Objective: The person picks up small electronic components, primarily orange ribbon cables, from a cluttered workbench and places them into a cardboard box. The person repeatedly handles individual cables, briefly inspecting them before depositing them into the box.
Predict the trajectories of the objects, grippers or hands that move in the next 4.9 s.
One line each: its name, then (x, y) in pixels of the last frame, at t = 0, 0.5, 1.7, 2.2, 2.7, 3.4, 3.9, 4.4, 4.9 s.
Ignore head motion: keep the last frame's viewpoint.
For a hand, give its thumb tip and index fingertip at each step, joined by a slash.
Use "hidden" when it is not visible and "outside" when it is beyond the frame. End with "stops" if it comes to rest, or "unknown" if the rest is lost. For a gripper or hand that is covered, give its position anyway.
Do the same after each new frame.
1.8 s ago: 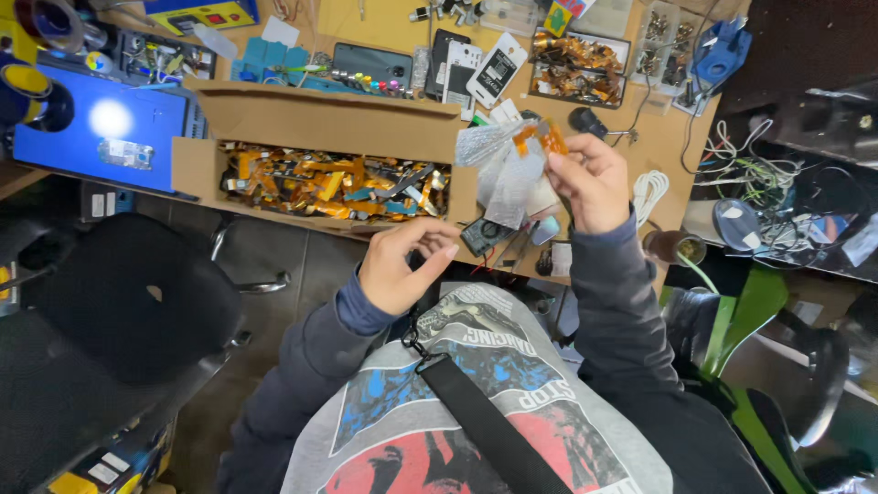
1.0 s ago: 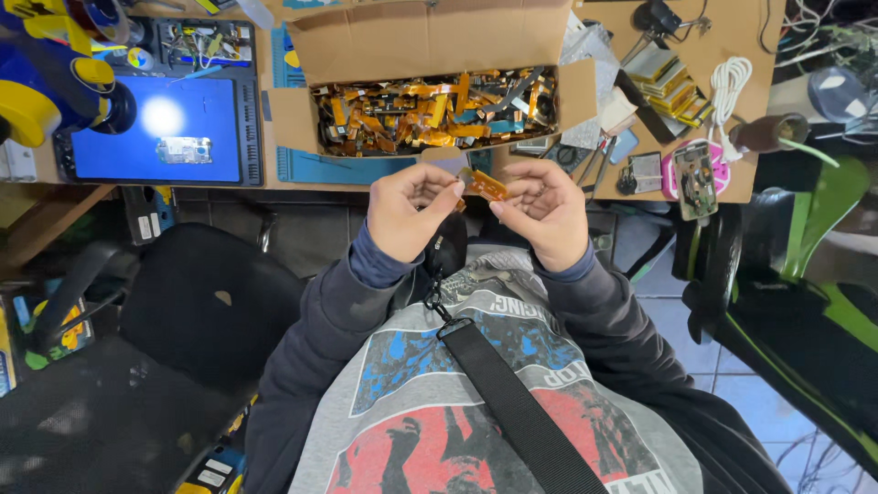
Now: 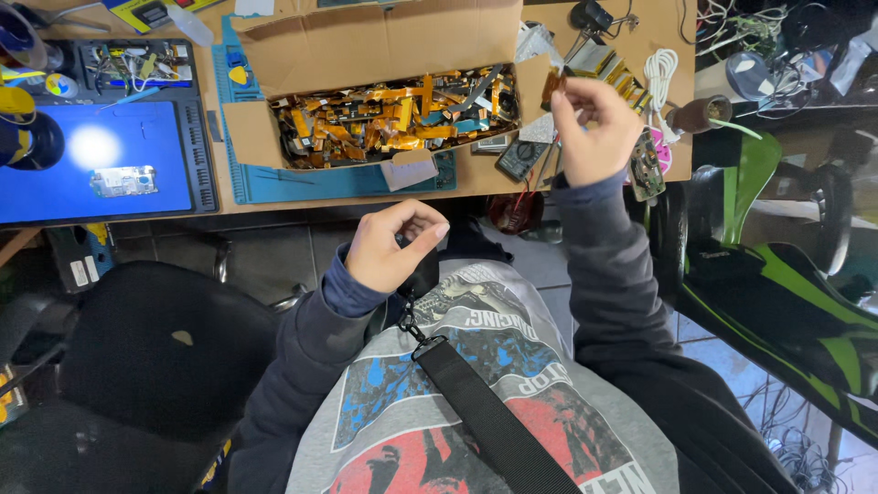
orange ribbon cable: (553, 88) (525, 67) hidden hidden hidden hidden hidden hidden hidden
orange ribbon cable: hidden hidden hidden hidden hidden outside outside (566, 73) (483, 106)
left hand: (444, 227)/(443, 230) (446, 228)/(448, 226) (467, 222)/(465, 220) (515, 179)/(511, 172) (494, 188)/(492, 184) (498, 191)/(493, 190) (499, 176)/(499, 169) (461, 182)/(454, 176) (412, 227)/(413, 219)
right hand: (559, 91)/(555, 87) (529, 70)/(535, 71) (570, 83)/(568, 77) (571, 65)/(573, 51) outside outside outside (566, 69)/(570, 54) (470, 90)/(461, 88)

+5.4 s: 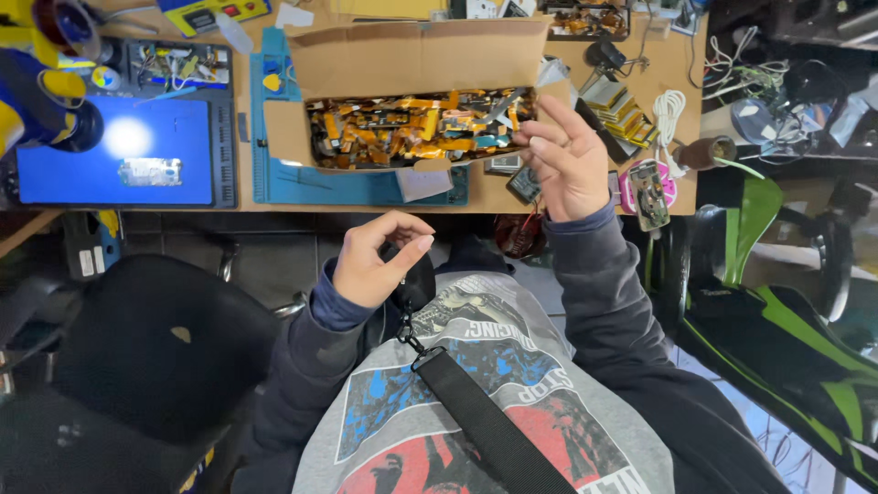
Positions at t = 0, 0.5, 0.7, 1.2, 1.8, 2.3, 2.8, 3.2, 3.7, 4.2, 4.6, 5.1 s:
narrow green circuit board: hidden hidden hidden hidden hidden hidden outside outside (578, 143) (568, 173) (548, 188) hidden
left hand: (431, 237)/(429, 231) (491, 219)/(488, 212) (522, 199)/(519, 194) (530, 191)/(527, 190) (534, 203)/(530, 202) (534, 196)/(532, 197) (541, 199)/(536, 201) (561, 185)/(559, 182) (570, 147)/(576, 130) (539, 176)/(545, 160) (527, 174)/(525, 131) (560, 193)/(563, 168)
right hand: (535, 144)/(546, 102) (587, 125)/(606, 107) (601, 112)/(611, 93) (607, 55)/(609, 40) (546, 25)/(557, 21) (558, 21)/(563, 21) outside outside (607, 153)/(605, 150) (608, 157)/(575, 170) (578, 197)/(574, 216) (626, 218)/(616, 221)

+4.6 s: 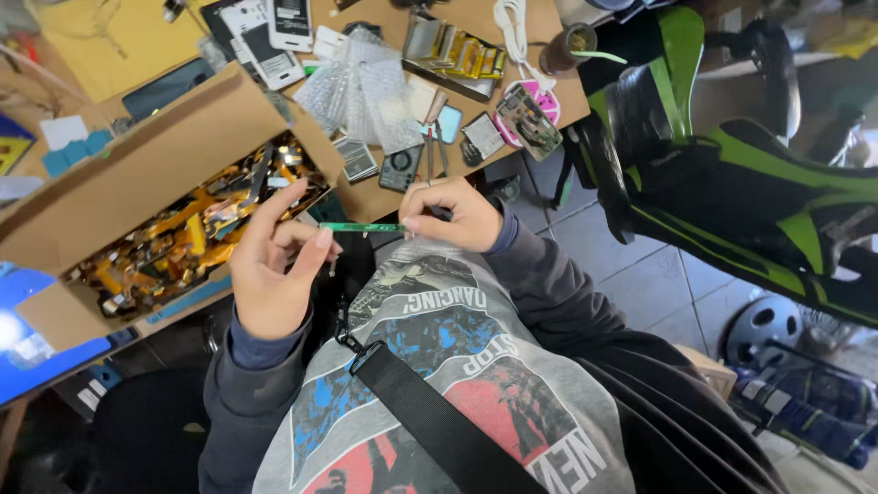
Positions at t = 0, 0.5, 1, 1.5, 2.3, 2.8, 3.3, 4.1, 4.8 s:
black and orange ribbon cable: hidden hidden hidden hidden outside (327, 62) (286, 206) (271, 293) (173, 223)
left hand: (326, 229)/(302, 183) (378, 223)/(375, 190) (395, 199)/(390, 169) (365, 222)/(356, 205) (368, 207)/(359, 190) (318, 157)/(297, 139) (263, 234)/(271, 229) (250, 301)/(258, 303) (210, 341)/(211, 340)
right hand: (400, 217)/(409, 235) (532, 140)/(523, 146) (481, 123)/(479, 107) outside outside (341, 57)/(347, 50) (296, 177)/(307, 189) (291, 280)/(289, 279) (158, 218)/(165, 219)

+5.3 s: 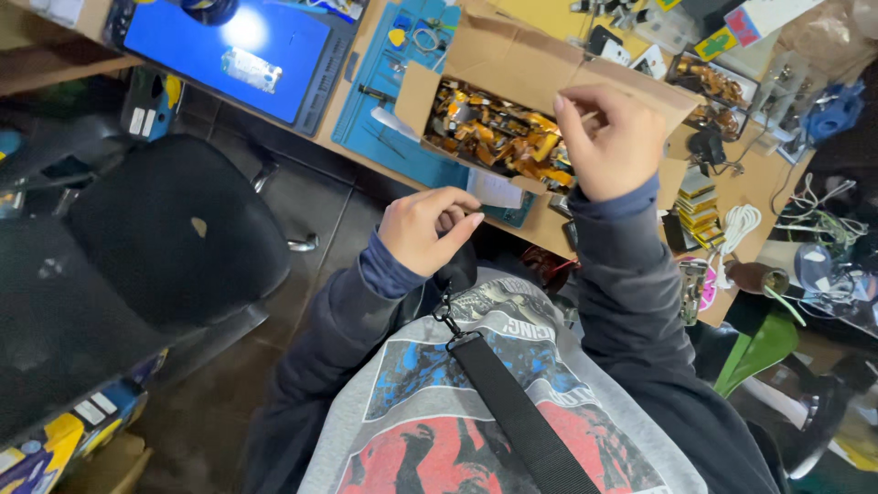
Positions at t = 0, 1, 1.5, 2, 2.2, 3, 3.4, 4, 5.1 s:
wide orange ribbon cable: hidden hidden hidden (676, 109) (703, 109) (569, 220) (518, 224) (511, 224) (498, 236)
left hand: (478, 217)/(476, 210) (638, 262)/(634, 249) (619, 264)/(613, 255) (632, 266)/(626, 256) (635, 265)/(631, 256) (566, 231)/(563, 205) (511, 217)/(512, 213) (501, 230)/(504, 217) (484, 232)/(487, 223)
right hand: (564, 98)/(560, 101) (667, 143)/(667, 134) (637, 117)/(647, 107) (687, 107)/(684, 111) (717, 110)/(707, 118) (567, 218)/(573, 211) (519, 228)/(529, 212) (514, 232)/(530, 211) (502, 242)/(512, 243)

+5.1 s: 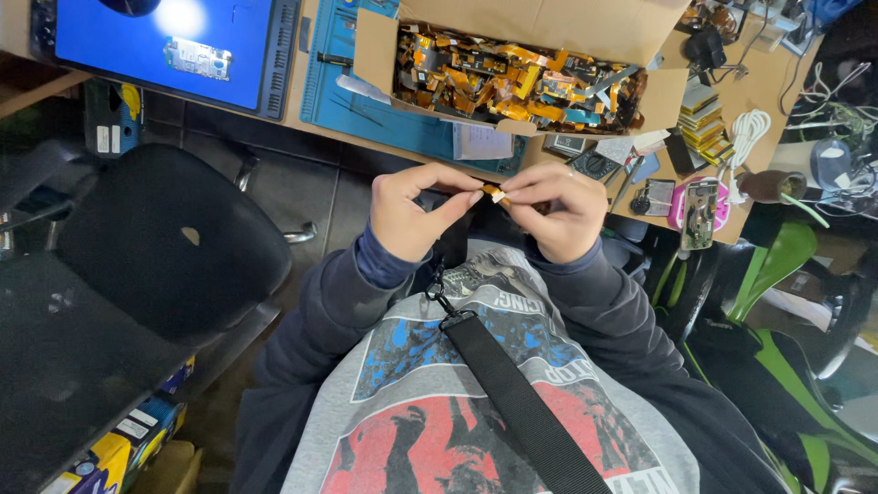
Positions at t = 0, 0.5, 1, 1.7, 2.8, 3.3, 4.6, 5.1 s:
wide orange ribbon cable: (492, 193) (487, 212) (488, 208) (497, 70) (470, 63) stops
small orange ribbon cable with connector: hidden hidden hidden hidden hidden hidden (757, 1) (597, 139)
left hand: (477, 192)/(479, 182) (475, 207)/(475, 222) (481, 206)/(474, 224) (481, 210)/(470, 188) (641, 206)/(644, 184) (629, 199)/(620, 182) (657, 200)/(649, 180) (578, 174)/(577, 136)
right hand: (498, 199)/(509, 198) (506, 221)/(503, 231) (508, 225)/(503, 231) (511, 54)/(509, 53) (668, 121)/(673, 104) (654, 28)/(666, 27) outside/(752, 18) (614, 130)/(607, 145)

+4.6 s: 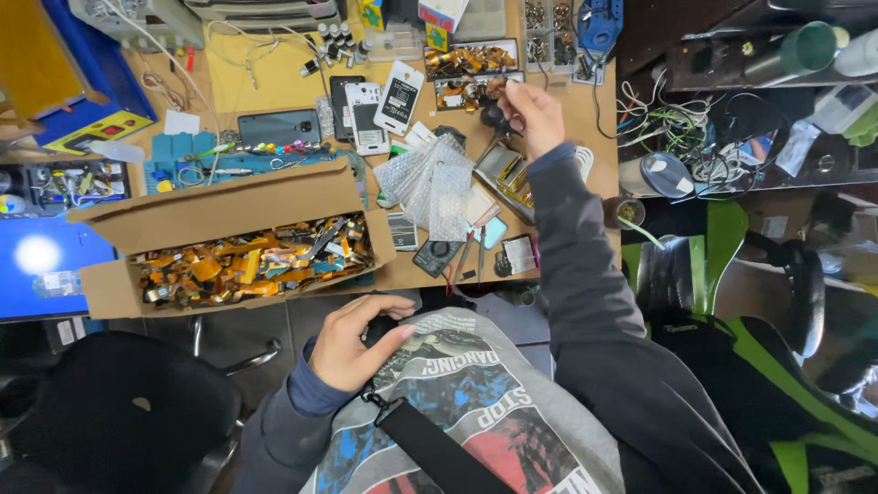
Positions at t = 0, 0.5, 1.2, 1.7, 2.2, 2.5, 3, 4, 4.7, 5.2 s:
small orange ribbon cable with connector: (497, 89) (343, 289) (284, 364) (299, 368) (313, 348) (291, 354) (345, 223) hidden hidden hidden
dark ribbon cable: hidden hidden hidden hidden hidden hidden hidden hidden (475, 97) (505, 82)
left hand: (410, 329)/(411, 304) (286, 358)/(268, 330) (260, 367)/(269, 370) (279, 367)/(290, 365) (299, 350)/(303, 346) (284, 349)/(296, 340) (281, 346)/(284, 337) (374, 334)/(382, 316) (381, 335)/(382, 314) (389, 338)/(393, 318)
right hand: (508, 84)/(502, 102) (350, 280)/(355, 290) (294, 349)/(295, 380) (314, 366)/(309, 355) (325, 347)/(319, 337) (294, 370)/(289, 363) (339, 233)/(346, 203) (489, 147)/(492, 137) (478, 96)/(479, 95) (514, 70)/(520, 61)

